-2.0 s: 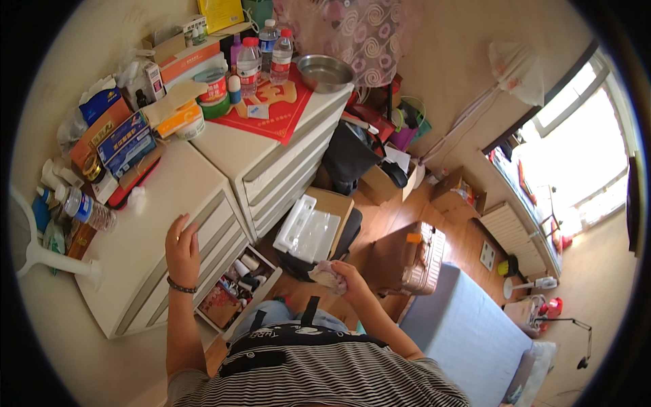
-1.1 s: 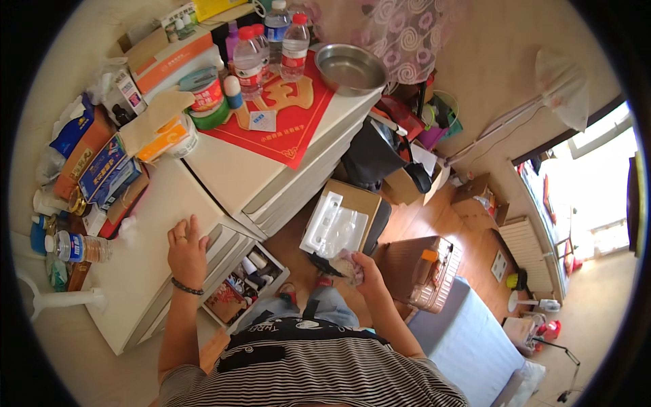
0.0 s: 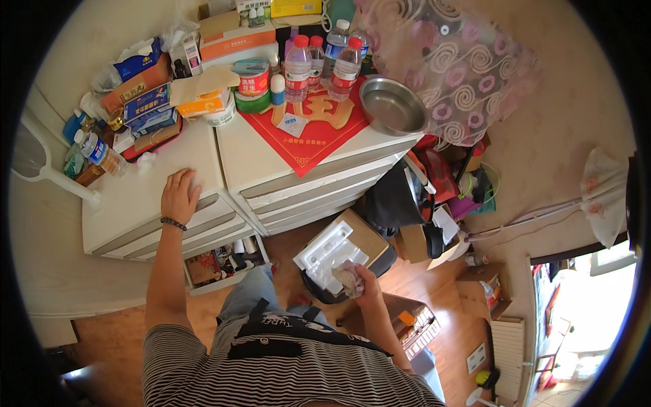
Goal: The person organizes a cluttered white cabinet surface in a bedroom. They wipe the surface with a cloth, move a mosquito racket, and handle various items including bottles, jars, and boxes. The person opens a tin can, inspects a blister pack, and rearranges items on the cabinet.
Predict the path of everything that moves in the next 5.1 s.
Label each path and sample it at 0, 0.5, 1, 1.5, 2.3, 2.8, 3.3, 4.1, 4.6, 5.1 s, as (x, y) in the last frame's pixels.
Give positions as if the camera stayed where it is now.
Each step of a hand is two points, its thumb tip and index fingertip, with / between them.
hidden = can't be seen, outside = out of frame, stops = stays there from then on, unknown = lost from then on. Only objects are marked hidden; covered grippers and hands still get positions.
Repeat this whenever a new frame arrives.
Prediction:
crumpled wiping cloth: (349, 280) (322, 205) (343, 107) (311, 116) (298, 118) (298, 118) (300, 119) (298, 118) (306, 124) (306, 124)
small white and blue packet: (293, 124) (293, 124) (293, 124) (254, 132) (184, 145) stops
orange box with beige cloth on top: (203, 92) (203, 92) (203, 92) (203, 92) (203, 92) (215, 88) (210, 98) (110, 188) (92, 178) (92, 178)
white jar with green label: (220, 113) (220, 113) (220, 113) (220, 113) (220, 113) (220, 113) (220, 113) (220, 113) (219, 106) (166, 174)
left hand: (197, 187)/(193, 172) (198, 190)/(193, 173) (215, 186)/(216, 173) (257, 164)/(261, 143) (189, 164)/(191, 151) (216, 119)/(214, 76) (228, 140)/(211, 93) (144, 202)/(131, 173) (180, 190)/(174, 174) (152, 196)/(145, 178)
right hand: (358, 266)/(348, 264) (331, 194)/(326, 197) (340, 122)/(340, 107) (316, 131)/(318, 117) (303, 134)/(305, 119) (304, 133)/(306, 119) (305, 132)/(308, 119) (302, 129)/(306, 112) (214, 122)/(223, 89) (166, 193)/(161, 157)

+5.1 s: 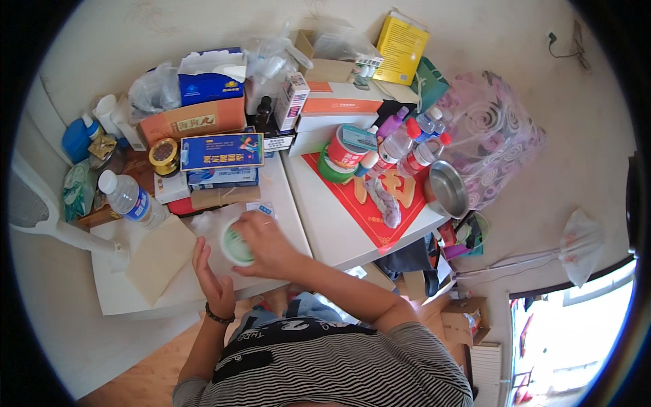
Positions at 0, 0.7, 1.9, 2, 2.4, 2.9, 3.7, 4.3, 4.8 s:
white jar with green label: (240, 243) (211, 240) (182, 247) stops
red tin can: (348, 149) (345, 146) (223, 232) (222, 235) (224, 233) (225, 228) (306, 299) (280, 249) (279, 232)
translucent plastic lid: hidden hidden hidden hidden (221, 233) (225, 227) (299, 305) (283, 297) (267, 293)
teal card: (358, 138) (352, 136) (221, 235) (218, 237) (236, 226) (260, 218) (263, 211) stops
left hand: (225, 271)/(209, 246) (229, 263)/(231, 246) (183, 274)/(186, 254) (179, 274)/(181, 255) (198, 272)/(186, 250) (242, 245)/(209, 210) (290, 302)/(282, 285) (266, 307)/(262, 302) (256, 301)/(246, 298)
right hand: (239, 265)/(235, 224) (338, 157)/(358, 128) (233, 264)/(217, 213) (232, 264)/(216, 212) (254, 237)/(251, 214) (271, 235)/(271, 213) (327, 314)/(284, 284) (289, 278)/(272, 223) (277, 260)/(273, 203)

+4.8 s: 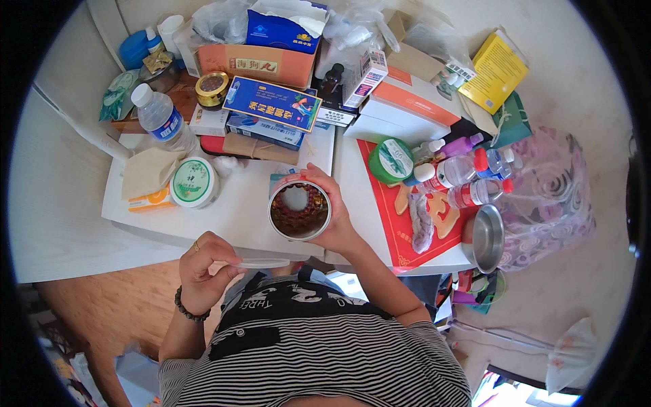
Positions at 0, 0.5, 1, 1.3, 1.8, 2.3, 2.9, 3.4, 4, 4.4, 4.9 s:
red tin can: (300, 209) (299, 202) (292, 199) (291, 198) (278, 205) (275, 208) (268, 222) (258, 223) (250, 221) (233, 196) (237, 213)
translucent plastic lid: (259, 265) (257, 247) (247, 215) (249, 207) (252, 199) (269, 207) (262, 221) (245, 220) (245, 219) (233, 195) (237, 212)
green gel jar: (391, 161) (391, 161) (391, 161) (391, 161) (391, 161) (391, 161) (391, 161) (391, 161) (391, 161) (391, 161) (362, 168)
left hand: (245, 267)/(236, 261) (238, 245)/(230, 236) (230, 214)/(223, 201) (227, 201)/(224, 189) (243, 192)/(252, 169) (288, 232)/(269, 180) (280, 238)/(261, 185) (262, 239)/(250, 195) (251, 222)/(246, 193) (246, 210)/(250, 189) (251, 229)/(259, 206)
right hand: (287, 235)/(306, 176) (284, 223)/(308, 171) (280, 222)/(301, 168) (279, 229)/(297, 167) (274, 240)/(285, 175) (270, 234)/(280, 177) (264, 249)/(268, 191) (255, 249)/(258, 195) (238, 247)/(252, 194) (356, 177)/(383, 144) (352, 188)/(371, 150)

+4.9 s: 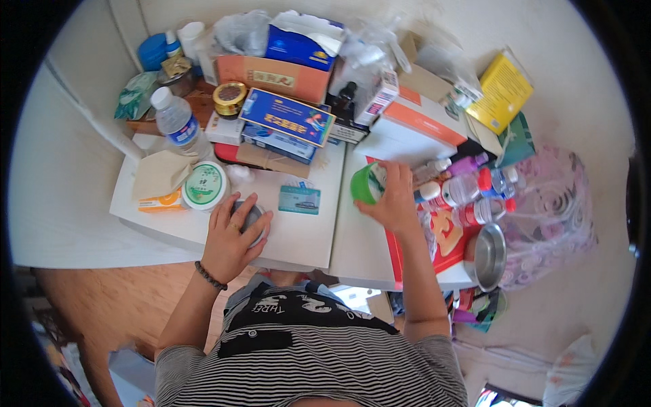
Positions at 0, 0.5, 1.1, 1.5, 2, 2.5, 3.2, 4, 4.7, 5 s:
red tin can: (247, 222) (143, 224) (118, 189) stops
translucent plastic lid: (247, 221) (130, 225) (110, 186) stops
green gel jar: (369, 184) (258, 202) (249, 194) stops
small blue bottle with white cap: (426, 192) (426, 192) (426, 192) (421, 194) (324, 157) stops
small clear spray bottle: (431, 170) (431, 170) (431, 170) (431, 170) (431, 170) (427, 170) (371, 215) (347, 207) (338, 213) (259, 252)
left hand: (258, 238)/(269, 216) (146, 231)/(136, 208) (113, 182)/(106, 167) (256, 218)/(262, 208) (332, 225)/(336, 216) (334, 233)/(341, 225) (346, 221)/(359, 222) (341, 247)/(335, 207) (334, 246)/(332, 209) (275, 259)/(269, 232)
right hand: (359, 203)/(379, 167) (254, 232)/(254, 193) (293, 216)/(302, 186) (414, 199)/(432, 187) (316, 171)/(328, 144) (426, 166)/(440, 159) (392, 198)/(387, 180) (370, 183)/(358, 170) (350, 194)/(342, 178) (328, 225)/(325, 198)

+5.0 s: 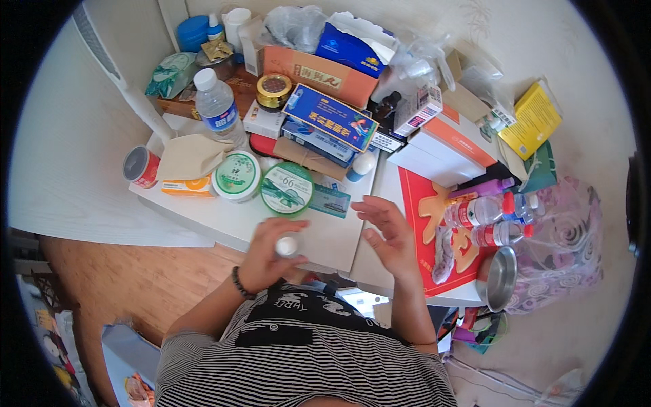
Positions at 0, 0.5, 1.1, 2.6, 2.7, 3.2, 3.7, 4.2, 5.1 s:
small clear spray bottle: (288, 246) (187, 193) (190, 187) (200, 190) stops
red-capped water bottle: (480, 211) (480, 211) (480, 211) (480, 211) (480, 211) (480, 211) (450, 216) (416, 224) (125, 192)
red-capped water bottle: hidden hidden hidden hidden hidden hidden (491, 206) (488, 210) (402, 181)
left hand: (301, 256)/(300, 227) (205, 203)/(187, 187) (200, 202)/(172, 183) (276, 226)/(287, 212) (272, 225)/(284, 211) (280, 229)/(288, 217) (422, 245)/(430, 202) (421, 251)/(423, 205) (137, 181)/(116, 177)
right hand: (362, 228)/(363, 201) (435, 217)/(444, 203) (456, 190)/(460, 187) (280, 176)/(276, 166) (279, 178)/(276, 169) (438, 210)/(462, 207) (433, 222)/(460, 212) (495, 200)/(509, 189) (446, 195)/(471, 163)

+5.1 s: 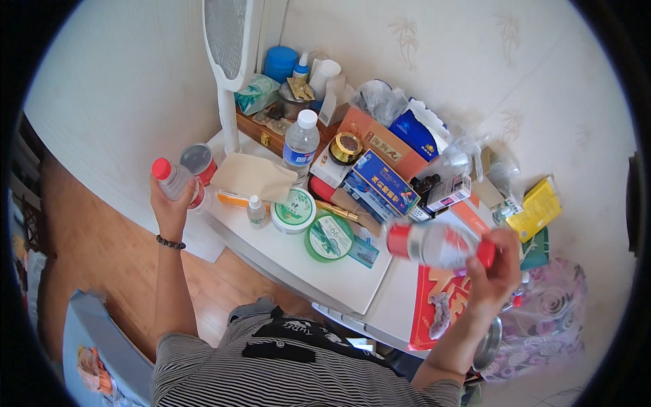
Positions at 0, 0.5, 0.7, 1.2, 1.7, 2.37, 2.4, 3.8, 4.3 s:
red-capped water bottle: (178, 183) (196, 161) (200, 162) (181, 161) (182, 157) (200, 148) (201, 147) (211, 130) (211, 130)
red-capped water bottle: (437, 245) (336, 105) (336, 106) (326, 104) stops
purple spray bottle: (491, 264) (491, 264) (491, 264) (491, 264) (476, 267) (400, 231) (396, 228) (401, 178) (391, 208)
white mosquito racket: (228, 81) (228, 81) (228, 81) (228, 81) (228, 81) (228, 81) (228, 81) (228, 81) (343, 113)
left hand: (193, 178)/(172, 165) (212, 168)/(192, 144) (209, 177)/(187, 148) (187, 175)/(180, 162) (193, 180)/(185, 164) (216, 174)/(206, 154) (217, 172)/(207, 152) (205, 155)/(188, 135) (284, 146)/(292, 124)
right hand: (466, 259)/(487, 239) (343, 97)/(349, 80) (338, 100)/(339, 84) (458, 235)/(475, 222) (494, 260)/(498, 261) (421, 234)/(431, 210) (416, 230)/(426, 206) (435, 149)/(428, 151) (419, 149)/(411, 158)

